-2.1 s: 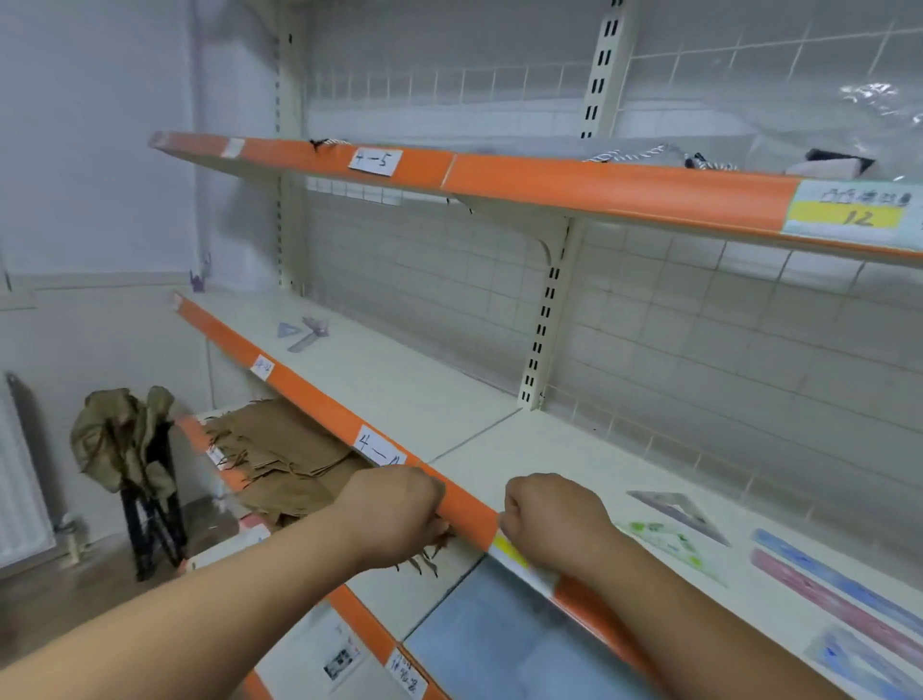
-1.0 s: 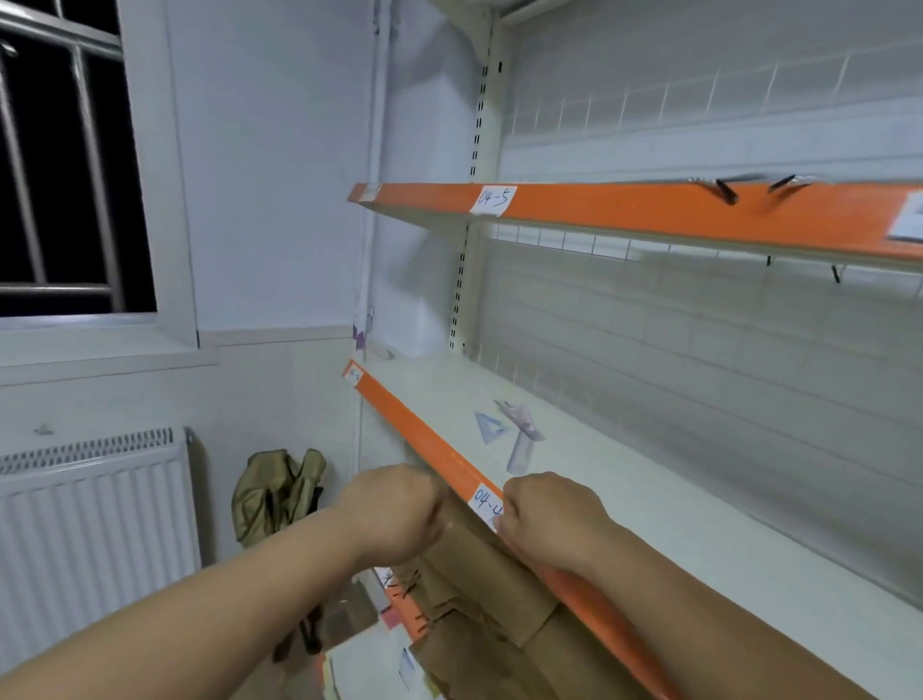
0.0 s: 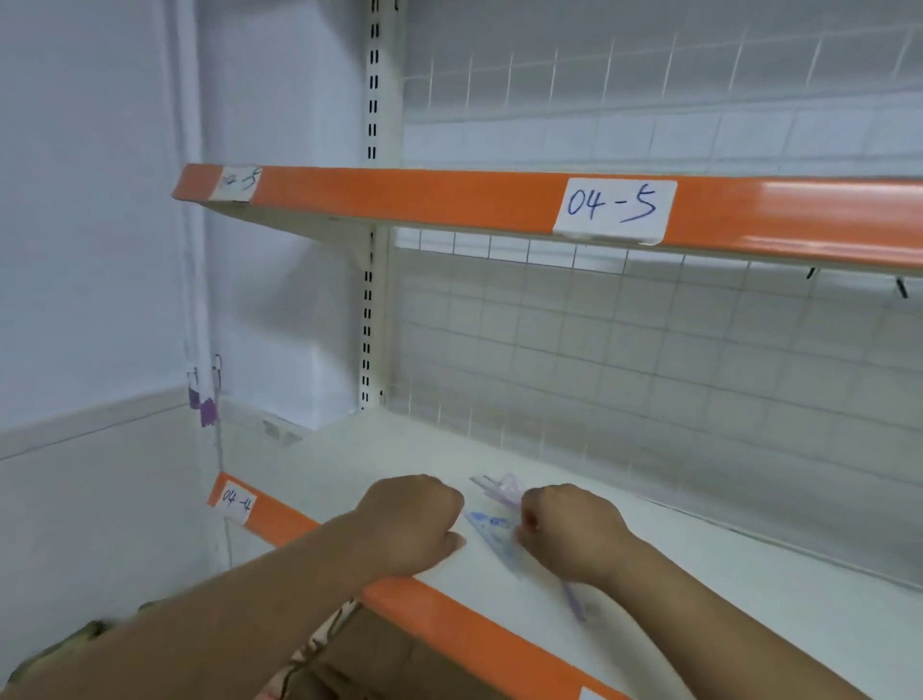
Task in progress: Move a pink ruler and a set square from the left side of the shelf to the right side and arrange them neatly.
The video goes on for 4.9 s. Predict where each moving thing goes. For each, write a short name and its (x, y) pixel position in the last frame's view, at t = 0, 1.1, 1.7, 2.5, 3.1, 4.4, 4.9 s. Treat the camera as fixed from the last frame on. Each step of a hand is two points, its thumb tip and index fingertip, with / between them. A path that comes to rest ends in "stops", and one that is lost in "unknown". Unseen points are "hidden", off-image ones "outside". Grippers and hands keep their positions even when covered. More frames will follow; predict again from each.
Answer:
clear pink-printed set square: (506, 489) (506, 489) (513, 528) (512, 563) (506, 568) (494, 567) (495, 566)
clear pinkish straight ruler: (495, 491) (495, 491) (495, 491) (495, 491) (522, 514) (536, 532) (538, 532)
left hand: (464, 524)/(444, 512) (460, 554)/(446, 530) (474, 551)/(459, 529) (501, 554)/(499, 523) (480, 551)/(486, 513) (472, 570)/(482, 528) (471, 561)/(487, 523)
right hand: (520, 516)/(530, 513) (560, 520)/(556, 517) (555, 534)/(565, 552) (545, 545)/(552, 563) (548, 525)/(563, 530) (560, 550)/(574, 555) (563, 551)/(574, 559)

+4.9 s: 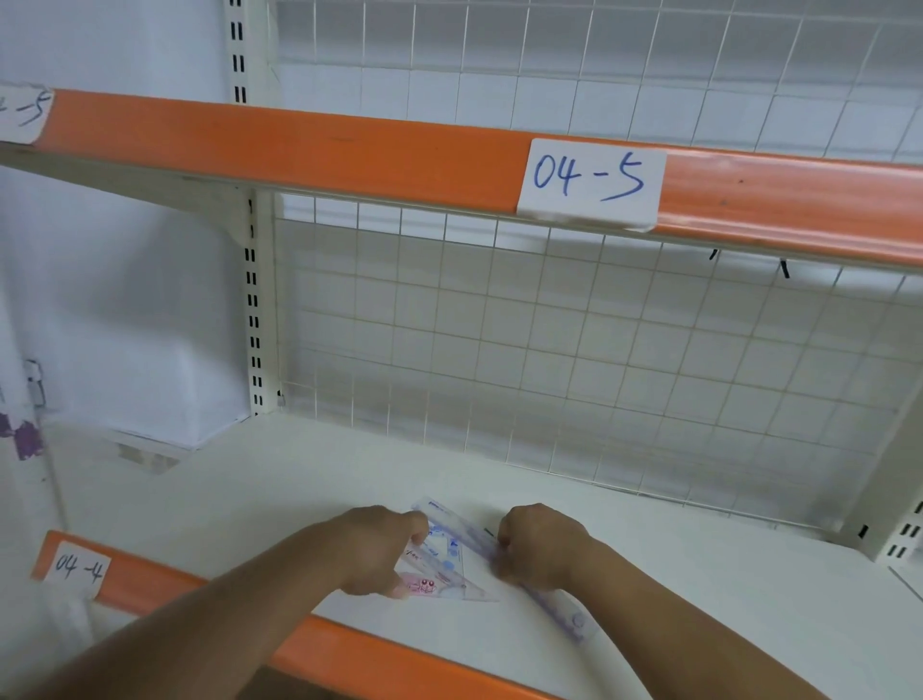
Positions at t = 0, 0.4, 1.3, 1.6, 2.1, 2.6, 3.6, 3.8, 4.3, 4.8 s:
clear pink-printed set square: (431, 580) (427, 581) (422, 571) (423, 582) (491, 591) (701, 671) outside outside outside outside
clear pinkish straight ruler: (476, 537) (472, 536) (497, 553) (531, 571) (588, 593) (825, 676) outside outside outside outside
left hand: (408, 587)/(421, 537) (383, 582)/(417, 533) (379, 574)/(421, 520) (384, 586)/(426, 531) (455, 595)/(494, 538) (664, 677)/(679, 598) outside outside outside outside
right hand: (503, 553)/(514, 558) (501, 555)/(513, 553) (550, 574)/(554, 555) (587, 603)/(587, 570) (660, 626)/(652, 592) outside/(880, 675) outside outside outside outside

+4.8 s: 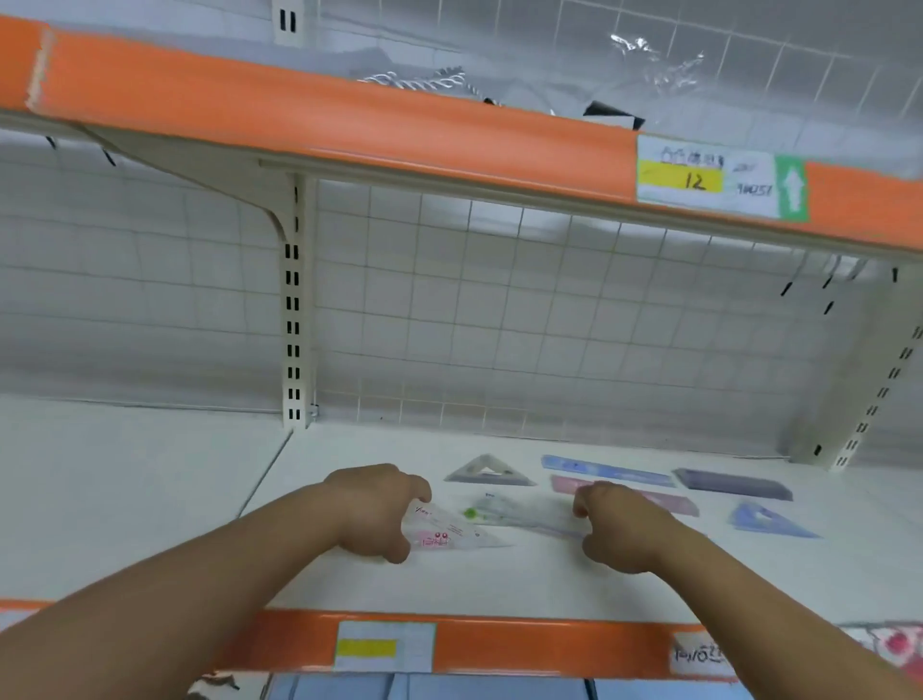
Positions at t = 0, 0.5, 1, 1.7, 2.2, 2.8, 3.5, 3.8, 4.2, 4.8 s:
clear pink-printed set square: (441, 533) (582, 559) (612, 582) (600, 589) stops
clear pinkish straight ruler: (534, 517) (700, 562) (751, 586) (751, 586) (756, 599) (753, 586) (753, 586) (763, 549) (764, 507) (732, 483)
left hand: (415, 543)/(438, 485) (580, 580)/(573, 517) (620, 607)/(606, 541) (556, 599)/(536, 561) (566, 589)/(546, 554) (571, 587)/(548, 551) (564, 595)/(553, 559) (559, 586)/(549, 557) (587, 571)/(558, 561) (585, 567)/(550, 555)
right hand: (589, 530)/(574, 508) (752, 564)/(732, 553) (813, 581)/(768, 564) (804, 573)/(758, 561) (808, 589)/(790, 581) (807, 590)/(777, 570) (803, 598)/(769, 570) (797, 558)/(782, 543) (794, 515)/(800, 507) (761, 482)/(740, 479)

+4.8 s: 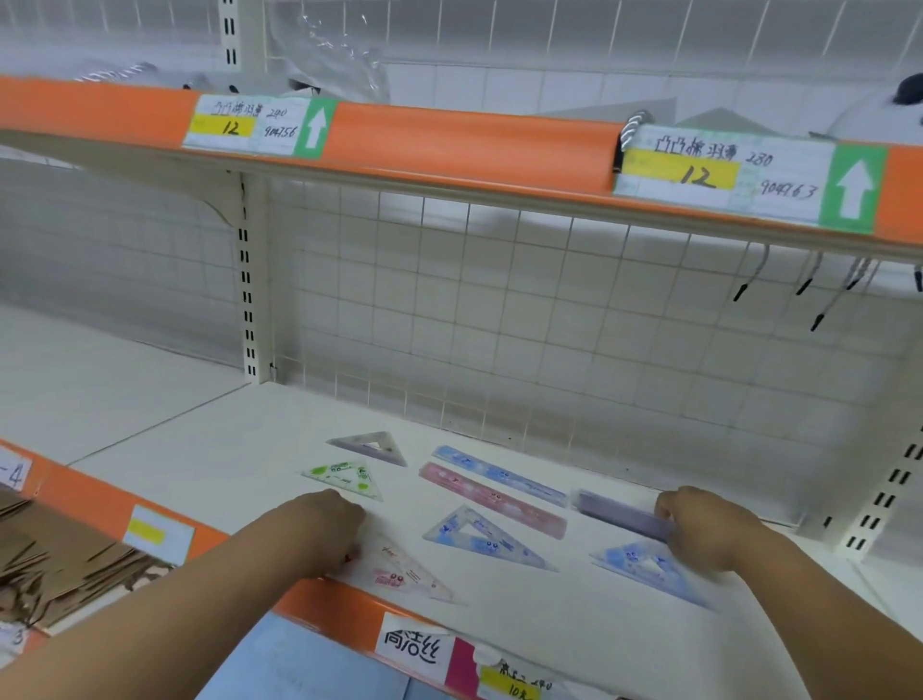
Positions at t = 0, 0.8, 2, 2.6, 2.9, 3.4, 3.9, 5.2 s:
clear pink-printed set square: (394, 572) (394, 572) (392, 566) (389, 571) (390, 570) (400, 545) (398, 541) (277, 437)
clear pinkish straight ruler: (623, 515) (624, 516) (656, 523) stops
left hand: (362, 534)/(351, 520) (351, 535)/(352, 524) (356, 539)/(352, 529) (355, 553)/(341, 540) (362, 553)/(344, 538) (361, 572)/(374, 520) (371, 535)/(360, 522) (238, 511)/(218, 487)
right hand: (676, 527)/(658, 521) (671, 528)/(655, 517) (432, 579)/(455, 557) (414, 582)/(436, 582) (422, 584)/(438, 583) (423, 562)/(432, 544) (403, 556)/(423, 541) (294, 440)/(311, 439)

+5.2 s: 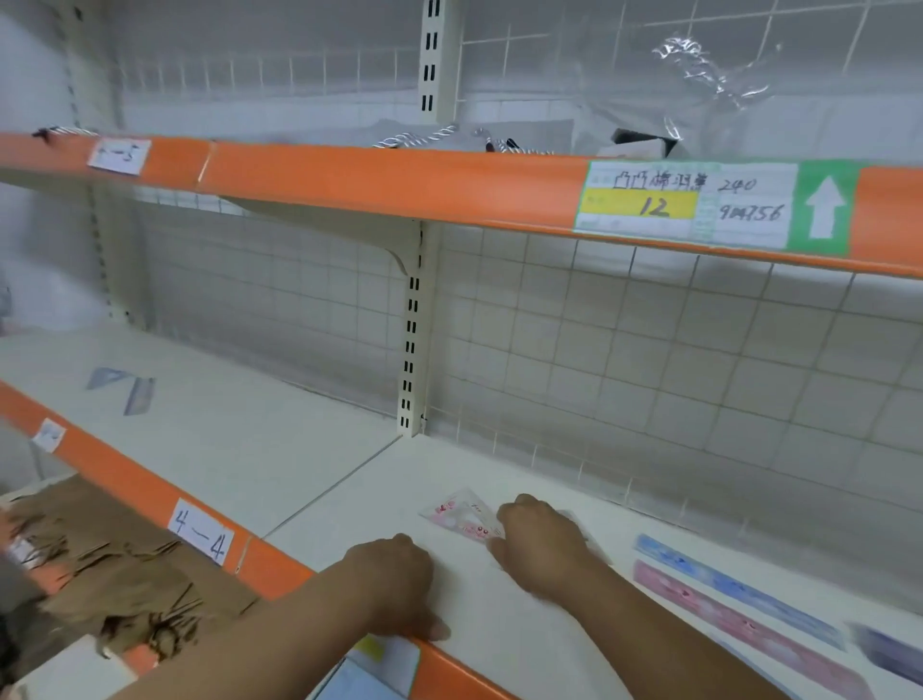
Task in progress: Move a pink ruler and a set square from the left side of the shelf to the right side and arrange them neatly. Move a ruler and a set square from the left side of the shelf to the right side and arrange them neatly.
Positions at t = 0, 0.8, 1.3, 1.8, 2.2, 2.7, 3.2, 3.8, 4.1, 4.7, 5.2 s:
clear pink-printed set square: (464, 517) (445, 513) (452, 515) stops
left hand: (451, 620)/(413, 577) (444, 618)/(411, 572) (444, 599)/(413, 572) (436, 593)/(414, 582) (385, 672)/(344, 697) (124, 698)/outside outside outside outside (63, 361)/(70, 360) (108, 374)/(115, 369)
right hand: (491, 526)/(501, 520) (471, 521)/(480, 511) (495, 552)/(504, 556) (492, 600)/(510, 597) (446, 684)/outside (213, 699)/outside (1, 566)/(19, 580) (18, 423)/(38, 432) (44, 394)/(67, 403) (123, 373)/(121, 378) (141, 392)/(164, 399)

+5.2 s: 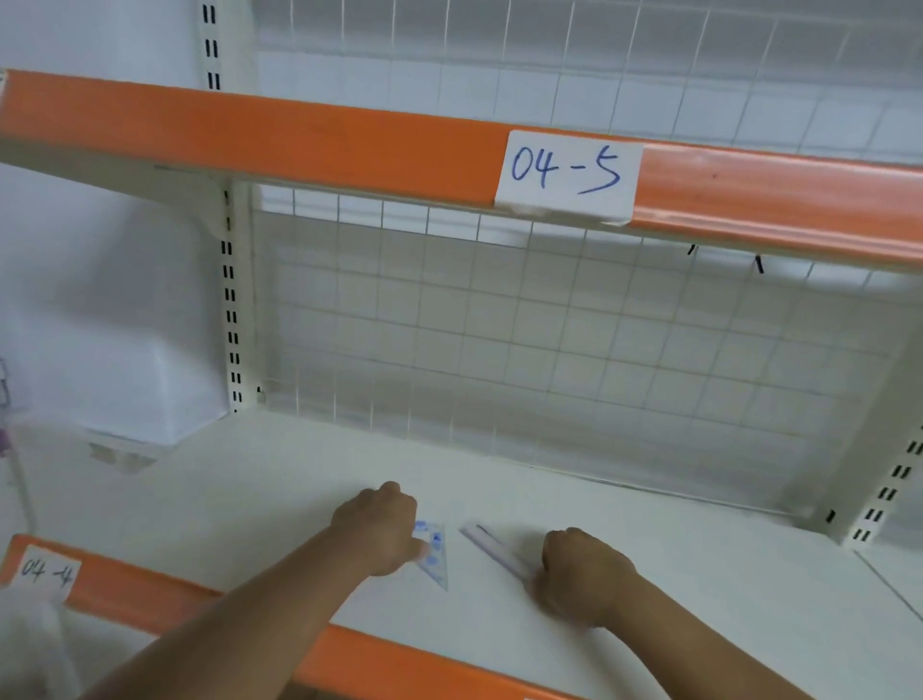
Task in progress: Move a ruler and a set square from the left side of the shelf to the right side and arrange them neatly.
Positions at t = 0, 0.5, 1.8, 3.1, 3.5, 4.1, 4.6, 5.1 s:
small blue-printed set square: (431, 551) (425, 552) (420, 578) (519, 590) (651, 632) outside outside outside
clear straight ruler: (505, 556) (501, 549) (498, 553) (618, 587) (767, 647) outside outside outside
left hand: (431, 539)/(406, 519) (424, 562)/(391, 519) (409, 578)/(414, 532) (499, 586)/(478, 564) (627, 627)/(596, 597) outside outside outside
right hand: (536, 568)/(550, 565) (538, 568)/(541, 546) (535, 581)/(529, 569) (685, 630)/(678, 610) outside/(835, 660) outside outside outside

